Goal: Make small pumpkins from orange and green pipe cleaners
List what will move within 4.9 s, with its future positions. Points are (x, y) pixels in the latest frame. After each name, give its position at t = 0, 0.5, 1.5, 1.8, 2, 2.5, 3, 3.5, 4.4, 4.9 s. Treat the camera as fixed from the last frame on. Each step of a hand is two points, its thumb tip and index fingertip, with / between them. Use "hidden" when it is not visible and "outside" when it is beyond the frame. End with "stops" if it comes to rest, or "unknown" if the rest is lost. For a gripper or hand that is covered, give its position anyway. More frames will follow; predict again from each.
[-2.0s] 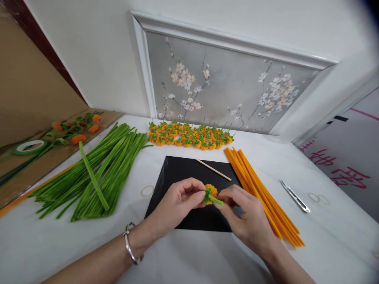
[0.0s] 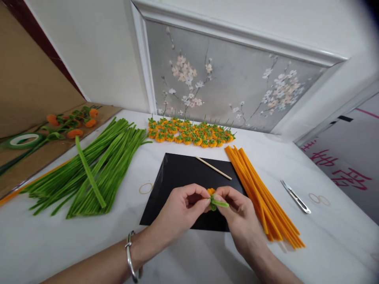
small orange pipe-cleaner pumpkin with green stem: (212, 198) (210, 204) (211, 196) (212, 202) (213, 214) (212, 202) (210, 203) (204, 198) (205, 202) (207, 198)
left hand: (213, 201)/(212, 203) (213, 201)/(211, 203) (204, 200)/(213, 203) (208, 200)/(211, 205) (213, 205)/(213, 208) (216, 210)/(213, 202) (211, 209)/(216, 200) (204, 201)/(211, 196) (208, 208)/(210, 196) (207, 198)/(213, 193)
right hand: (213, 195)/(214, 202) (218, 201)/(212, 203) (218, 200)/(216, 205) (221, 202)/(218, 210) (225, 207)/(217, 219) (226, 201)/(217, 200) (223, 194)/(217, 194) (213, 208)/(204, 208) (216, 199)/(213, 202) (213, 202)/(210, 195)

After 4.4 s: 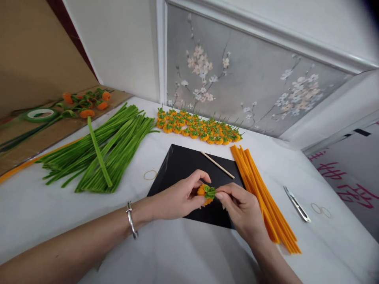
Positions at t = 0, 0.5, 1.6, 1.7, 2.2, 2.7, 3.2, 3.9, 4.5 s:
small orange pipe-cleaner pumpkin with green stem: (206, 194) (209, 190) (210, 190) (211, 193) (211, 194) (211, 188) (211, 189) (213, 185) (217, 182)
left hand: (209, 200)/(212, 189) (210, 190)/(215, 187) (209, 187)/(211, 189) (209, 189)/(211, 192) (213, 188)/(213, 190) (214, 196)/(215, 183) (209, 188)/(211, 172) (207, 188)/(210, 177) (206, 191)/(214, 166)
right hand: (218, 192)/(214, 195) (214, 195)/(212, 188) (218, 193)/(216, 183) (221, 193)/(219, 180) (224, 192)/(219, 197) (231, 188)/(227, 179) (217, 189)/(218, 184) (215, 189)/(214, 180) (221, 189)/(219, 180)

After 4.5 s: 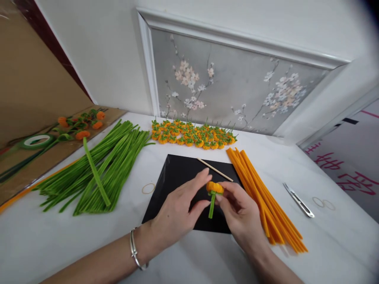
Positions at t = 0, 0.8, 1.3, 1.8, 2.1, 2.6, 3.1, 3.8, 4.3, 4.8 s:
small orange pipe-cleaner pumpkin with green stem: (214, 189) (211, 194) (210, 199) (210, 197) (210, 195) (210, 197) (209, 190) (209, 189) (210, 192) (210, 196)
left hand: (205, 200)/(210, 173) (209, 196)/(213, 188) (211, 197)/(214, 195) (209, 192)/(214, 193) (209, 189)/(215, 190) (212, 203)/(218, 200) (210, 200)/(211, 180) (209, 197)/(211, 181) (211, 201)/(214, 186) (212, 203)/(219, 192)
right hand: (219, 196)/(217, 187) (217, 198)/(214, 187) (214, 201)/(211, 191) (211, 204)/(210, 194) (212, 200)/(211, 192) (215, 202)/(212, 194) (219, 197)/(216, 187) (218, 196)/(213, 194) (215, 195)/(215, 191) (214, 199)/(216, 195)

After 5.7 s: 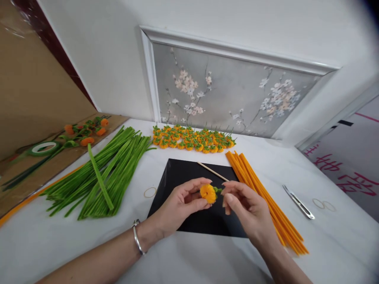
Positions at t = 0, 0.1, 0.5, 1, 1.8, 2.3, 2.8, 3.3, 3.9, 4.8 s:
small orange pipe-cleaner pumpkin with green stem: (208, 193) (209, 194) (210, 194) (211, 196) (213, 202) (212, 199) (213, 200) (212, 196) (209, 193) (210, 196)
left hand: (209, 201)/(211, 183) (210, 203)/(212, 187) (212, 203)/(212, 195) (211, 202)/(214, 200) (213, 206)/(221, 203) (214, 202)/(213, 191) (214, 209)/(218, 194) (216, 207)/(217, 188) (211, 194)/(213, 183) (211, 193)/(217, 192)
right hand: (225, 194)/(222, 187) (225, 199)/(222, 190) (216, 202)/(215, 198) (216, 201)/(216, 200) (215, 200)/(222, 204) (219, 205)/(215, 196) (218, 206)/(218, 199) (221, 205)/(221, 189) (218, 200)/(215, 205) (220, 198)/(212, 201)

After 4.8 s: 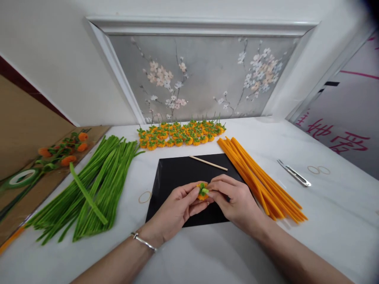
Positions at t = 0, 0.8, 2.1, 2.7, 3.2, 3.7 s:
small orange pipe-cleaner pumpkin with green stem: (203, 191) (200, 192) (204, 194) (201, 193) (205, 202) (204, 197)
left hand: (203, 188)/(209, 185) (201, 187)/(204, 186) (204, 192)/(202, 183) (208, 200)/(203, 183) (200, 198)/(211, 202) (197, 198)/(206, 193)
right hand: (213, 191)/(205, 196) (209, 199)/(193, 199) (211, 193)/(205, 195) (209, 200)/(200, 194) (209, 195)/(204, 203) (208, 195)/(198, 199)

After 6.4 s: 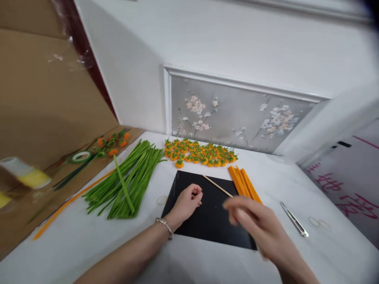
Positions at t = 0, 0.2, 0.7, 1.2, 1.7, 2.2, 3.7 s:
thin wooden stick: (218, 186) (217, 183) (220, 205) (223, 206) (222, 207) (225, 201) (225, 201)
thin tan rubber band: (162, 200) (162, 200) (162, 200) (162, 200) (163, 197) hidden (235, 195)
left hand: (203, 194)/(203, 194) (201, 192)/(201, 191) (201, 196)/(204, 195) (197, 190)/(200, 189) (163, 192)/(164, 200) (208, 211)/(211, 221) (209, 195)/(212, 198)
right hand: (222, 199)/(220, 189) (223, 187)/(221, 185) (228, 212)/(226, 215) (232, 216)/(230, 213) (214, 222)/(210, 217) (215, 213)/(208, 215) (241, 190)/(236, 193)

